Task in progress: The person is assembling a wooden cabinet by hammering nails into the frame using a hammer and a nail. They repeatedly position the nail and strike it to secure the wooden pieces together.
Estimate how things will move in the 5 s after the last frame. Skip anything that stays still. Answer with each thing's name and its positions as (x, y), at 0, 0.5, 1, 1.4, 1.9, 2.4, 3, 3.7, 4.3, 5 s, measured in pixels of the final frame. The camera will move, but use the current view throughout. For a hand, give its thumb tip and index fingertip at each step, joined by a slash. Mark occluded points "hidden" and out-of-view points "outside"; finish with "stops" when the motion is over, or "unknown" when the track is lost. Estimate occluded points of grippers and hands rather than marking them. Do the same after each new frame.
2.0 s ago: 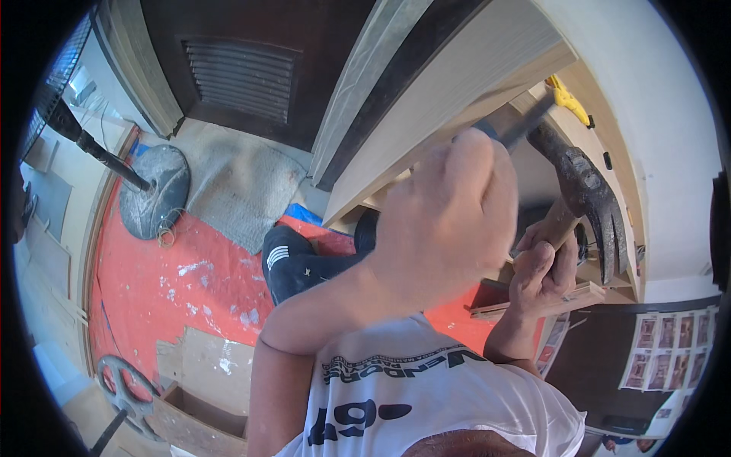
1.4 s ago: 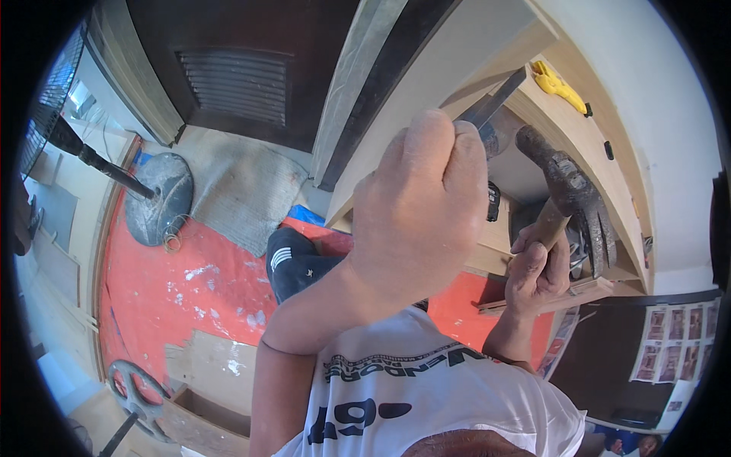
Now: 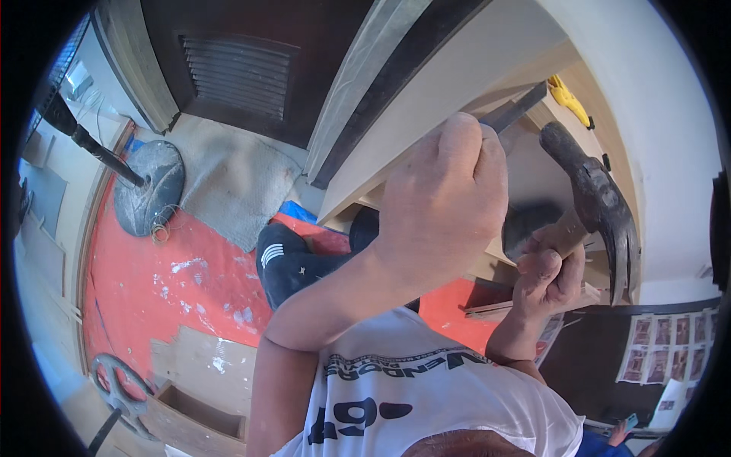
claw hammer with wooden handle: (583, 217) (587, 226) (575, 234) (572, 228) (561, 225) (559, 233) (564, 224) (585, 254) (583, 250) (558, 226)
left hand: (474, 169)/(478, 141) (483, 161)/(477, 151) (478, 153)/(483, 120) (478, 149)/(483, 115) (478, 150)/(485, 119) (478, 152)/(489, 121) (480, 148)/(488, 119) (475, 149)/(473, 149) (476, 141)/(482, 132) (470, 128)/(476, 121)
right hand: (552, 254)/(547, 231) (547, 251)/(554, 221) (536, 248)/(552, 221) (535, 234)/(544, 220) (536, 237)/(535, 231) (531, 242)/(532, 232) (540, 245)/(538, 227) (543, 266)/(565, 224) (541, 266)/(571, 223) (526, 254)/(524, 245)

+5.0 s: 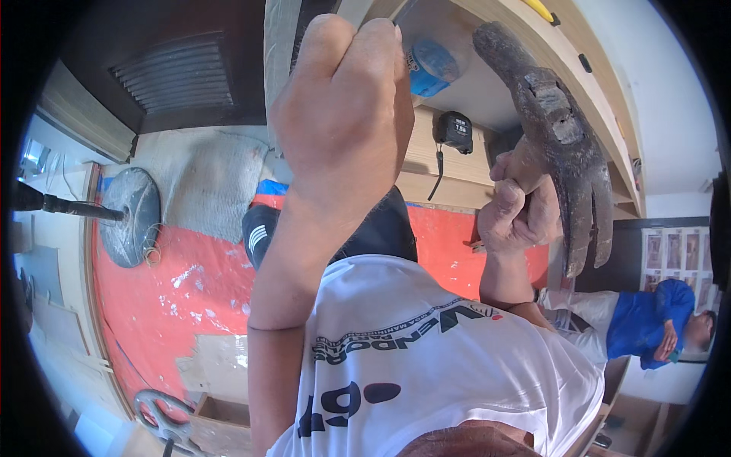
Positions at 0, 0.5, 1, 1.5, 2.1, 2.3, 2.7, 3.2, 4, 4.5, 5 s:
claw hammer with wooden handle: (543, 143) (560, 147) (584, 166) (580, 185) (539, 139) (525, 122) (555, 141) (537, 112) (505, 115) (450, 127) (508, 180)
flat dark metal blade: (446, 0) (447, 1) (448, 1) (447, 2) (444, 4) (439, 4) (444, 3) (442, 9) (439, 1) (398, 11) (325, 14)
left hand: (391, 45)/(394, 35) (410, 78)/(401, 48) (411, 73)/(404, 60) (408, 59)/(404, 63) (405, 61)/(404, 60) (407, 61)/(402, 63) (408, 68)/(404, 62) (413, 65)/(409, 37) (402, 65)/(398, 40) (392, 97)/(382, 61) (337, 49)/(325, 48)
right hand: (509, 183)/(507, 172) (520, 191)/(512, 168) (529, 191)/(549, 145) (530, 172)/(525, 157) (508, 167)/(518, 147) (510, 152)/(515, 137) (515, 155)/(511, 152) (509, 155)/(519, 140) (478, 152)/(510, 118) (453, 163)/(486, 119) (435, 183)/(452, 161)

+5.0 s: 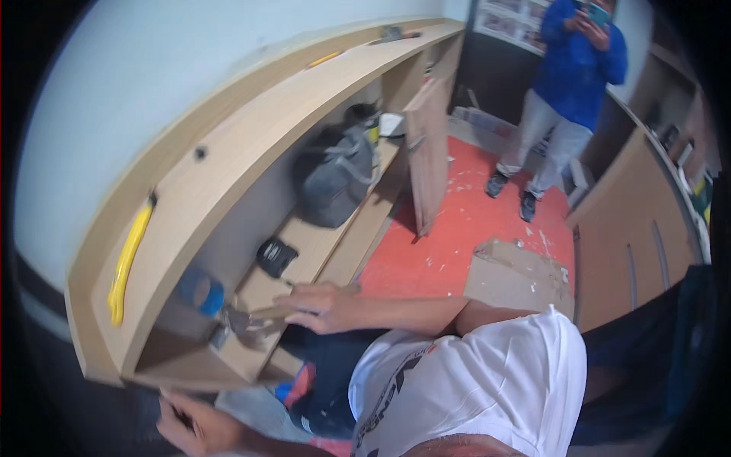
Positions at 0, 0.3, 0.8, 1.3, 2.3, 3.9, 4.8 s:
claw hammer with wooden handle: (268, 316) (269, 315) (256, 319) (249, 327) stops
flat dark metal blade: (146, 388) (177, 412) (224, 441) outside hidden hidden (162, 254)
left hand: (165, 392)/(164, 392) (206, 410)/(211, 414) (290, 406)/(291, 404) (262, 395)/(268, 384) (210, 347)/(177, 356) (204, 367)/(178, 371) (138, 353)/(123, 357)
right hand: (291, 321)/(277, 301) (282, 322)/(271, 310) (268, 317)/(256, 306) (253, 360)/(256, 381) (84, 249)/(82, 231) (121, 285)/(105, 283) (170, 261)/(165, 246)

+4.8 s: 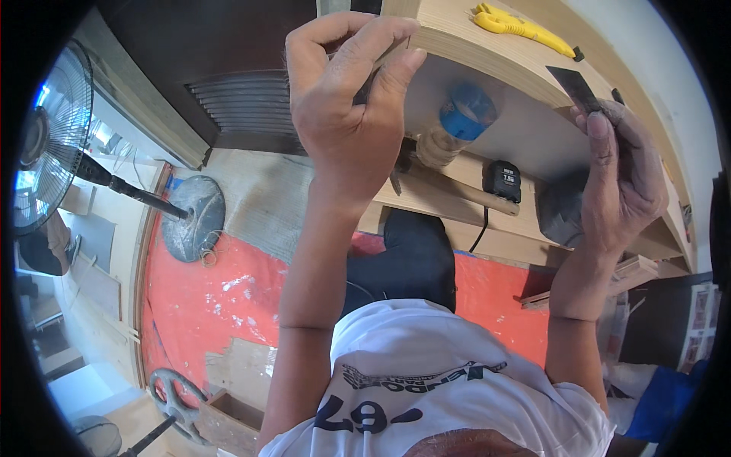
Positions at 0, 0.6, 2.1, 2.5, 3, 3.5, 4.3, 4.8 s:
claw hammer with wooden handle: (445, 184) (445, 184) (445, 184) (445, 184) (445, 184) (446, 202) (497, 205) (462, 217)
flat dark metal blade: (576, 91) (586, 93) (573, 164) (535, 181) (531, 184) (525, 189) stops
left hand: (415, 53)/(411, 29) (426, 61)/(427, 36) (418, 77)/(423, 31) (395, 72)/(394, 27) (381, 75)/(380, 29) (406, 87)/(411, 32) (408, 96)/(379, 52) (410, 116)/(383, 60)
right hand: (589, 112)/(596, 103) (594, 113)/(600, 104) (576, 171)/(575, 162) (536, 183)/(534, 186) (502, 193)/(506, 181) (434, 198)/(441, 182) (461, 214)/(482, 189) (427, 187)/(456, 159)

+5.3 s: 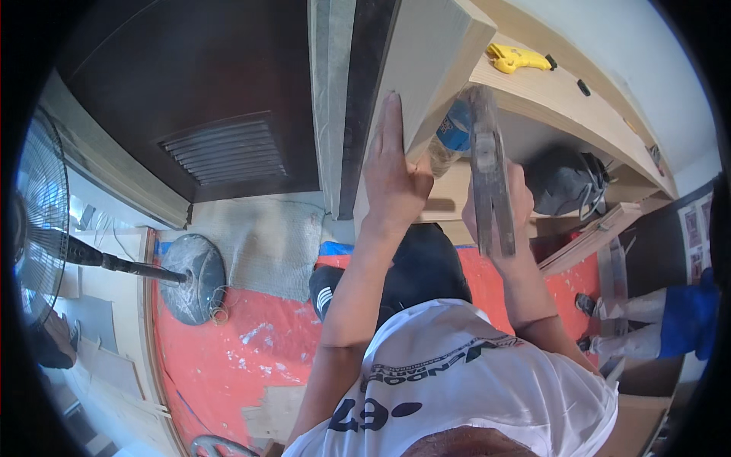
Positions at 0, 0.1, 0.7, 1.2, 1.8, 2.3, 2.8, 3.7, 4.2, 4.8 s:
claw hammer with wooden handle: (491, 177) (512, 168) (522, 221) (496, 171) (494, 170) (508, 172) (522, 192) (545, 200) (510, 232) (490, 244)
left hand: (423, 150)/(387, 95) (422, 147)/(387, 92) (418, 152)/(388, 96) (423, 152)/(394, 98) (422, 154)/(393, 98) (417, 149)/(392, 97) (422, 157)/(393, 100) (427, 157)/(395, 104) (428, 121)/(424, 77) (422, 126)/(401, 83)
right hand: (467, 208)/(483, 181) (483, 193)/(487, 184) (491, 190)/(485, 193) (474, 176)/(477, 177) (481, 179)/(483, 182) (477, 183)/(481, 182) (480, 178)/(481, 176) (491, 198)/(500, 187) (484, 244)/(488, 245) (471, 258)/(479, 250)

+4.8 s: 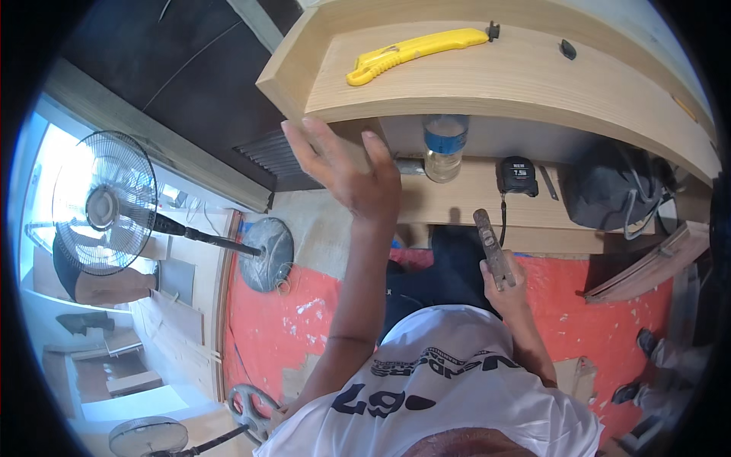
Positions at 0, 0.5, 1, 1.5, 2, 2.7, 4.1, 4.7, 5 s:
claw hammer with wooden handle: (495, 254) (387, 214) (373, 181) (416, 259) (438, 201) (456, 199) stops
small black piece: (568, 49) (568, 49) (568, 49) hidden hidden (578, 30) (470, 258) (462, 271) (472, 275)
left hand: (368, 136)/(308, 116) (367, 138)/(350, 126) (368, 145)/(359, 140) (359, 138)/(293, 115) (338, 139)/(298, 116) (414, 42)/(395, 28) (463, 239)/(475, 234) (464, 253)/(474, 246) (474, 256)/(481, 255)
right hand: (482, 266)/(491, 258) (381, 240)/(400, 210) (367, 205)/(386, 184) (425, 263)/(441, 247) (432, 211)/(440, 201) (562, 37)/(566, 32) (545, 220)/(548, 213) (563, 197)/(563, 187) (530, 215)/(532, 213)

